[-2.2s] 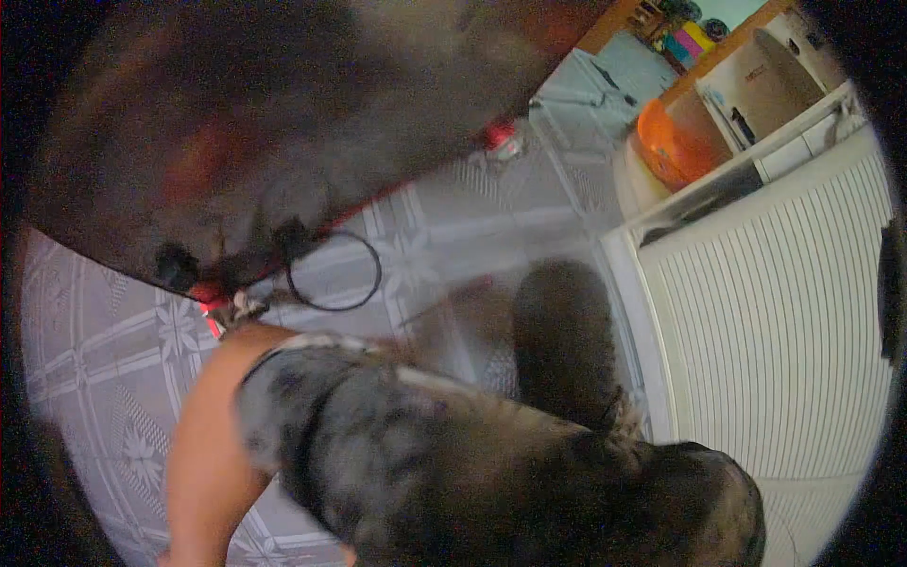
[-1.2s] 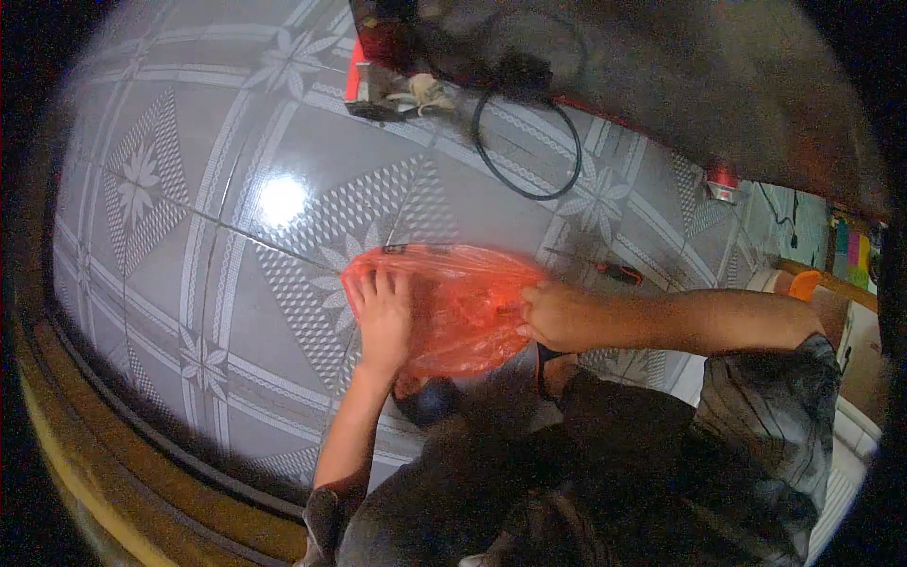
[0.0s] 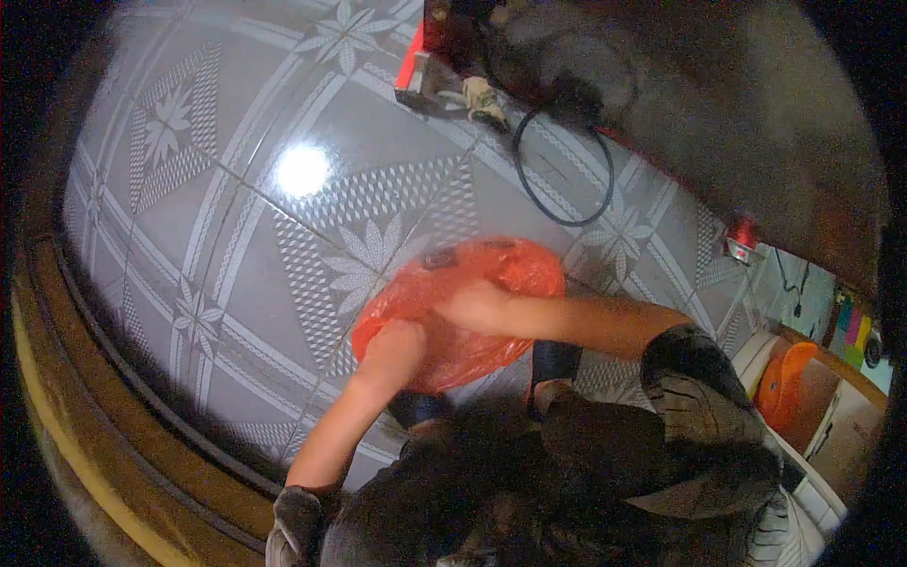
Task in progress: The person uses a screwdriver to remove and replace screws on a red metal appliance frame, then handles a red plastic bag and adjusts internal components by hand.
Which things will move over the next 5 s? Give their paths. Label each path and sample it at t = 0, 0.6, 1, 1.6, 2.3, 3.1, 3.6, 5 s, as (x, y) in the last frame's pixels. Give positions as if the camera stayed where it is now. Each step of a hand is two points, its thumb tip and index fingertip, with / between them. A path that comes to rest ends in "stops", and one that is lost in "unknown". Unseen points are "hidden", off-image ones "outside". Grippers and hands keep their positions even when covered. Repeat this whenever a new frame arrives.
red plastic bag: (456, 315) (450, 323) (433, 294) (456, 288) stops
left hand: (414, 341)/(412, 339) (421, 309)/(423, 294) (391, 262)/(402, 249) (413, 124)/(418, 127) (453, 91)/(417, 93) (447, 95)/(415, 98) (447, 95)/(418, 98) (455, 89)/(424, 95)
right hand: (443, 311)/(434, 304) (457, 315)/(457, 306) (450, 323)/(449, 310) (399, 29)/(391, 17) (500, 22)/(491, 2) (472, 40)/(470, 24) (462, 34)/(468, 23) (462, 32)/(475, 13)

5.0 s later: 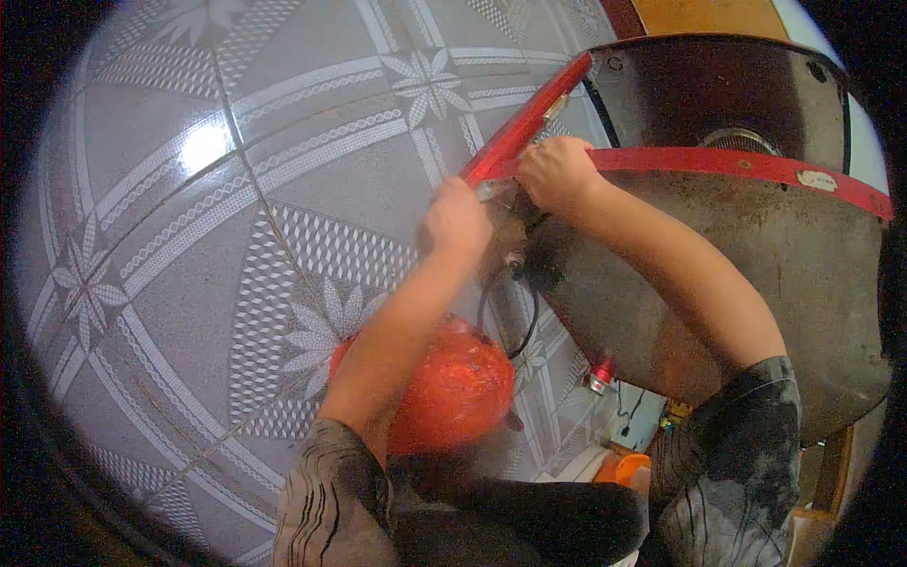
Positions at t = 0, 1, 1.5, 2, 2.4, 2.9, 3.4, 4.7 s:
left hand: (482, 204)/(454, 191) (481, 208)/(456, 196) (488, 208)/(460, 194) (488, 206)/(456, 196) (485, 207)/(452, 196) (487, 210)/(454, 197) (451, 217)/(441, 213) (601, 406)/(590, 397)
right hand: (533, 173)/(552, 168) (529, 186)/(552, 178) (533, 186)/(556, 168) (525, 181)/(550, 160) (525, 177)/(551, 156) (526, 178)/(551, 162) (504, 173)/(515, 159) (560, 411)/(555, 408)

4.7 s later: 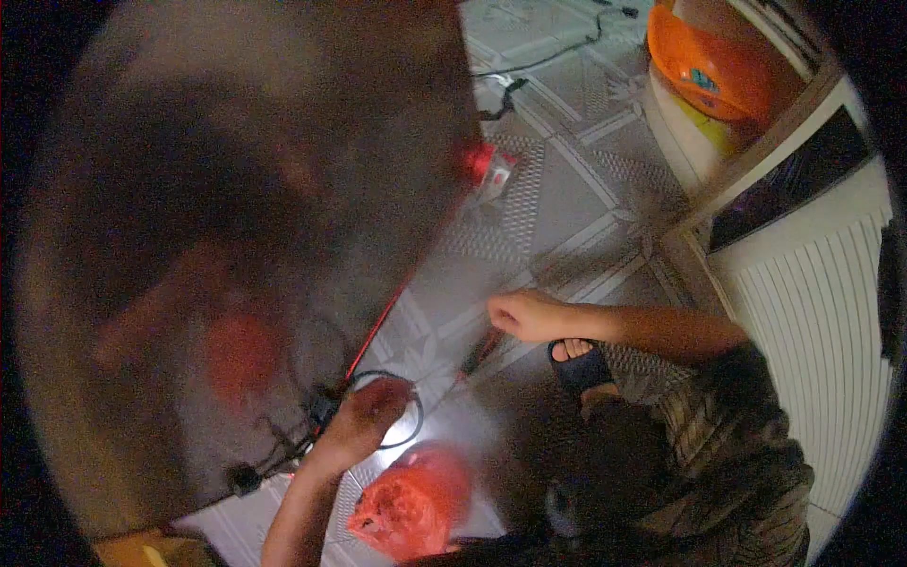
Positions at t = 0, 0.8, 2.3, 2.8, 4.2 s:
left hand: (402, 402)/(406, 391) (439, 154)/(425, 126) (444, 147)/(445, 118) (447, 143)/(449, 116) (457, 151)/(461, 123)
right hand: (494, 326)/(497, 322) (512, 165)/(513, 166) (502, 168)/(506, 162) (515, 177)/(530, 163) (483, 165)/(489, 169)

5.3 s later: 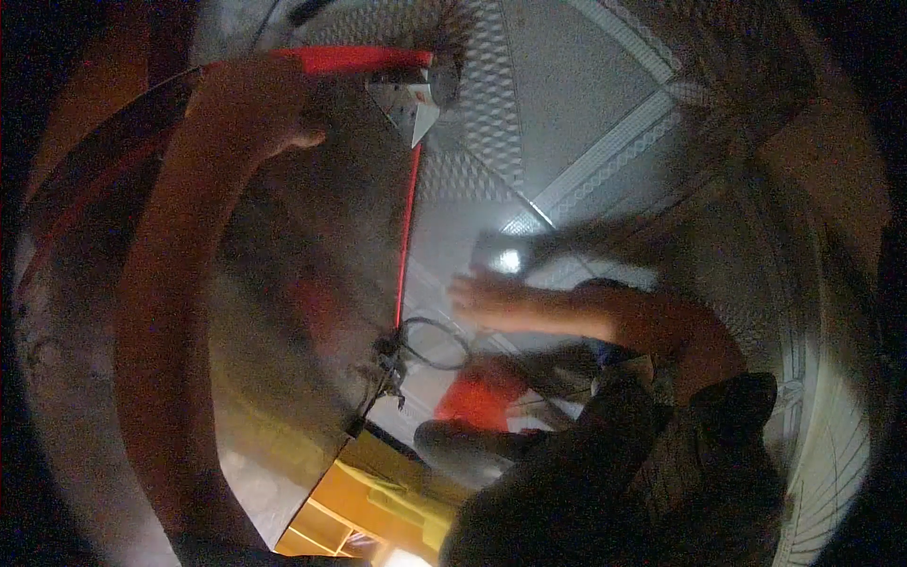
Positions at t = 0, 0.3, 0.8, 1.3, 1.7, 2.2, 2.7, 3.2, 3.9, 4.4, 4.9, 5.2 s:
red and black screwdriver: (502, 322) (499, 330) (569, 260) (556, 141) (546, 136) (530, 130) (525, 133) (550, 115) (554, 102) (555, 107) (551, 123) (557, 108)
right hand: (478, 313)/(468, 300) (510, 320)/(503, 298) (594, 279)/(579, 241) (572, 183)/(577, 141) (567, 177)/(571, 138) (561, 178)/(568, 134) (571, 181)/(562, 139) (580, 147)/(575, 136) (586, 136)/(594, 107) (567, 143)/(580, 130) (577, 138)/(570, 144) (571, 138)/(580, 103)

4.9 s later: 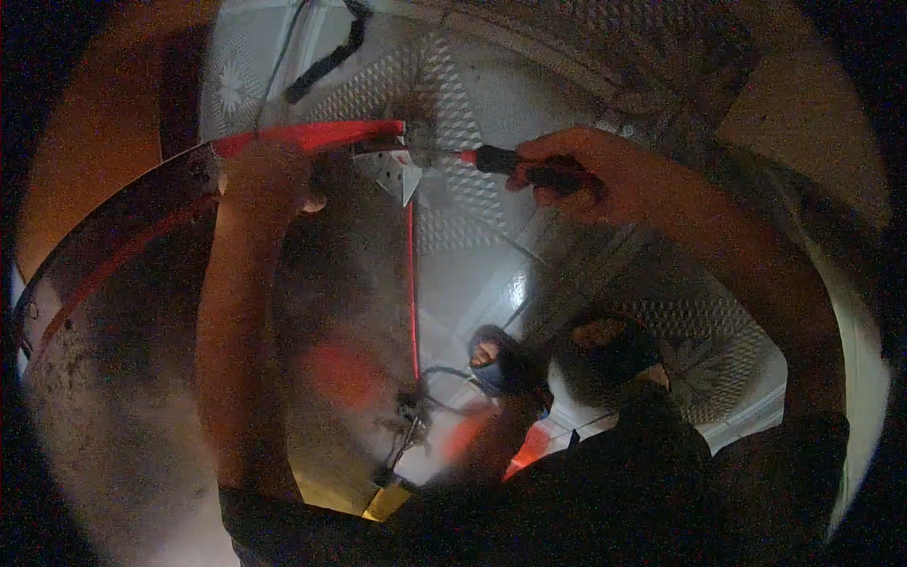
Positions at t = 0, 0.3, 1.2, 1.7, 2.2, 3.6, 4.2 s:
right hand: (530, 169)/(530, 177) (525, 170)/(528, 138) (522, 196)/(510, 171) (520, 188)/(521, 178) (528, 187)/(538, 168) (537, 178)/(535, 182) (526, 177)/(529, 181)

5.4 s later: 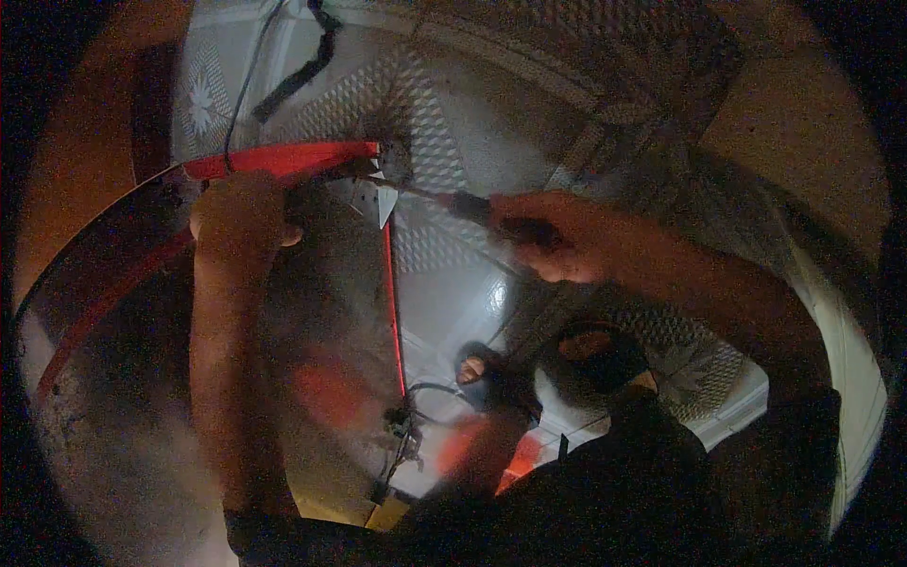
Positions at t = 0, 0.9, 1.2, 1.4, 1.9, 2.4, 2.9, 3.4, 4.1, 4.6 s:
red and black screwdriver: (465, 206) (458, 184) (462, 201) (459, 186) (468, 198) (485, 244) (496, 274) (505, 222) hidden hidden
left hand: (286, 237)/(252, 198) (278, 240)/(248, 204) (283, 243)/(255, 200) (284, 239)/(255, 197) (293, 240)/(258, 195) (344, 176)/(327, 161) (289, 341)/(260, 282) unknown
right hand: (499, 233)/(497, 225) (498, 213)/(509, 190) (493, 217)/(507, 240) (495, 206)/(513, 205) (492, 239)/(521, 229) (585, 259)/(579, 255) (508, 254)/(507, 228) (493, 200)/(493, 162) unknown

